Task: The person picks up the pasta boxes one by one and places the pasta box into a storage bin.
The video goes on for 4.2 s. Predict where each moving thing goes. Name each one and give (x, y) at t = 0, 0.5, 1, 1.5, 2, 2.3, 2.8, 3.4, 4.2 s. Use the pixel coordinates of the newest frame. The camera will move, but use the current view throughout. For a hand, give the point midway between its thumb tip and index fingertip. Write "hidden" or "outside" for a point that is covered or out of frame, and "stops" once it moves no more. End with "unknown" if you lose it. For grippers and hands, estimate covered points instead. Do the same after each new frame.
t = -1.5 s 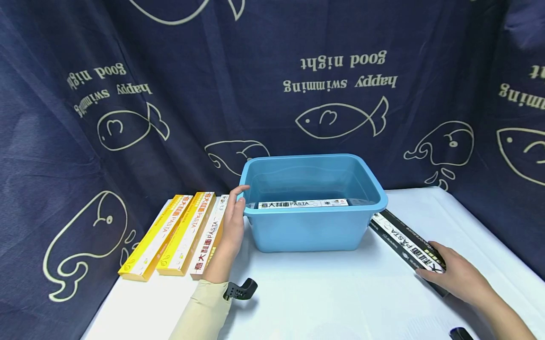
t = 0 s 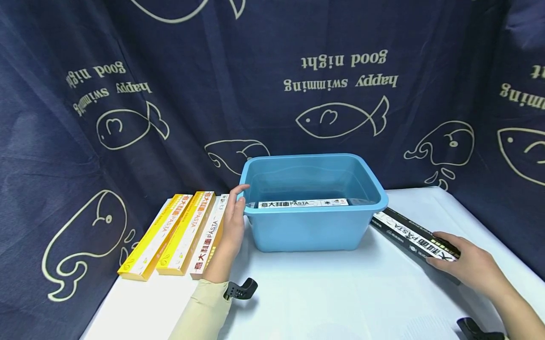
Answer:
black pasta box: (410, 235) (414, 232) (419, 224) (422, 220) (423, 215) (423, 214) (425, 211) (442, 188) (445, 169)
right hand: (434, 247) (438, 241) (451, 229) (458, 220) (461, 213) (462, 213) (467, 209) (495, 192) (501, 174)

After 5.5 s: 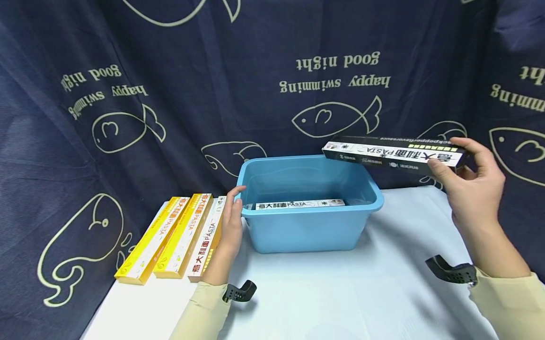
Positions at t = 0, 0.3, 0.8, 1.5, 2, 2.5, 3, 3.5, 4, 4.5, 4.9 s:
black pasta box: (392, 154) (379, 154) (357, 158) (334, 170) (319, 174) (307, 175) (298, 177) (296, 178) (297, 179) (300, 183) (302, 199)
right hand: (444, 152) (430, 150) (402, 148) (374, 154) (355, 154) (338, 153) (326, 155) (329, 153) (333, 156) (337, 162) (341, 160)

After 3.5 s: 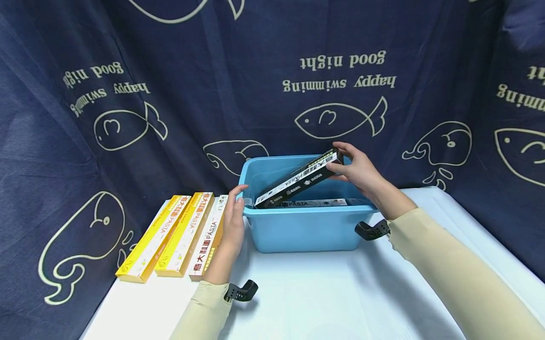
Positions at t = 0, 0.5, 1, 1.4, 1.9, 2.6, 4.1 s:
black pasta box: (298, 179) (299, 180) (302, 184) (305, 200) stops
right hand: (332, 154) (336, 157) (341, 163) (344, 161) (354, 160) (365, 170) (375, 188)

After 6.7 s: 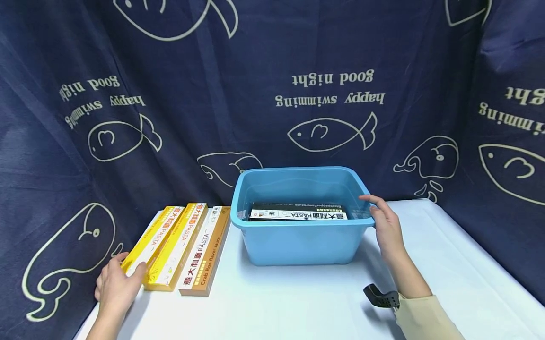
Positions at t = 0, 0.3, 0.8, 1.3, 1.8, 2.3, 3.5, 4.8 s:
yellow pasta box: (152, 244) (152, 243) (150, 244) (148, 243) (146, 242) (144, 243) (140, 234) (186, 196)
left hand: (131, 260) (127, 270) (122, 275) (121, 270) (117, 266) (113, 263) (112, 255) (145, 218)

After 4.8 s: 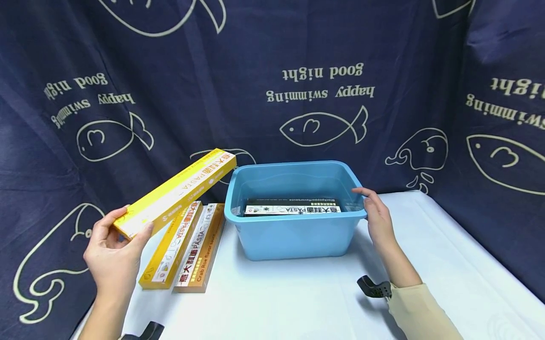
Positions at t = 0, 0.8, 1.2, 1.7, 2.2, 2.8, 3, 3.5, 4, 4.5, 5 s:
yellow pasta box: (179, 194) (225, 188) (241, 189) (266, 195) (285, 198) (290, 202) (289, 203) (288, 204) (292, 205) (291, 206) hidden
left hand: (138, 217) (178, 205) (193, 201) (217, 196) (241, 190) (257, 189) (260, 191) (267, 193) (273, 192) (272, 193) (270, 188)

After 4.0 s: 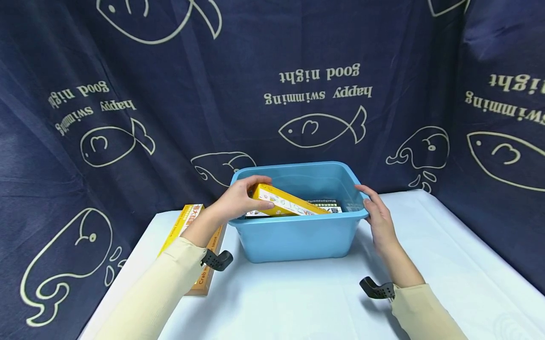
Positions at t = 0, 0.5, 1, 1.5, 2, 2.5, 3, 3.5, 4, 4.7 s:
yellow pasta box: (291, 206) (291, 207) hidden hidden hidden hidden (266, 217) stops
left hand: (272, 194) (272, 195) (269, 190) (258, 186) (247, 190) (240, 194) (214, 196) (195, 209) (182, 224) (164, 244)

